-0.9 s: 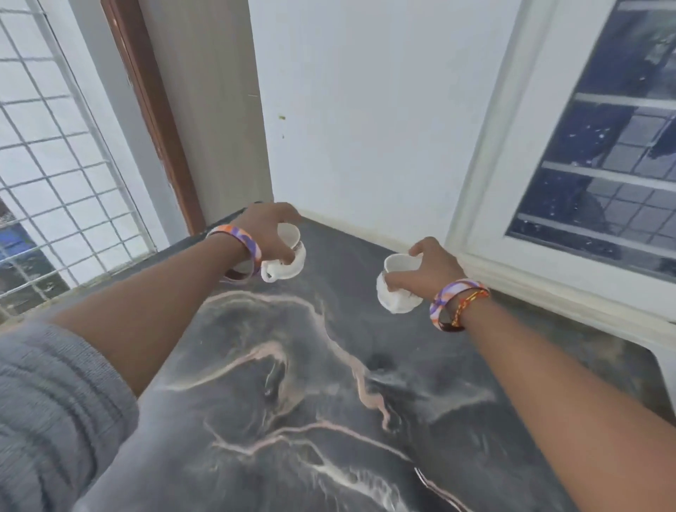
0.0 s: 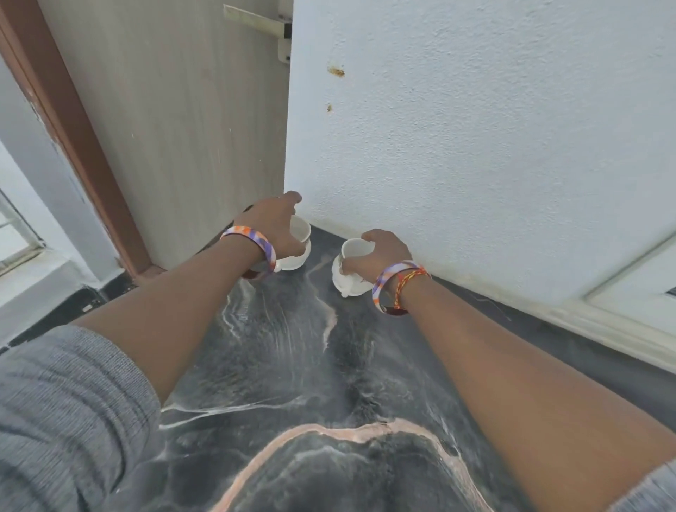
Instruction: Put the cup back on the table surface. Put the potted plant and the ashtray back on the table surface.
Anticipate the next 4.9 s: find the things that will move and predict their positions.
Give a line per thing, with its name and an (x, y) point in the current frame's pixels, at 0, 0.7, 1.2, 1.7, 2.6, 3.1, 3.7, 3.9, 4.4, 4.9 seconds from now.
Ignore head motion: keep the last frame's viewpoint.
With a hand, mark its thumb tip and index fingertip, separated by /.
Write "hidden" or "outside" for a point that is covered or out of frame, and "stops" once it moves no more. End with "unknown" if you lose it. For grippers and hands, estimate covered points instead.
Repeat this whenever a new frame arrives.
white ceramic cup: (353, 268) (343, 261) (336, 256) stops
left hand: (302, 243)/(298, 196) (435, 294)/(452, 274) outside outside outside outside unknown
right hand: (339, 262)/(356, 242) (466, 311)/(470, 302) outside outside outside outside unknown

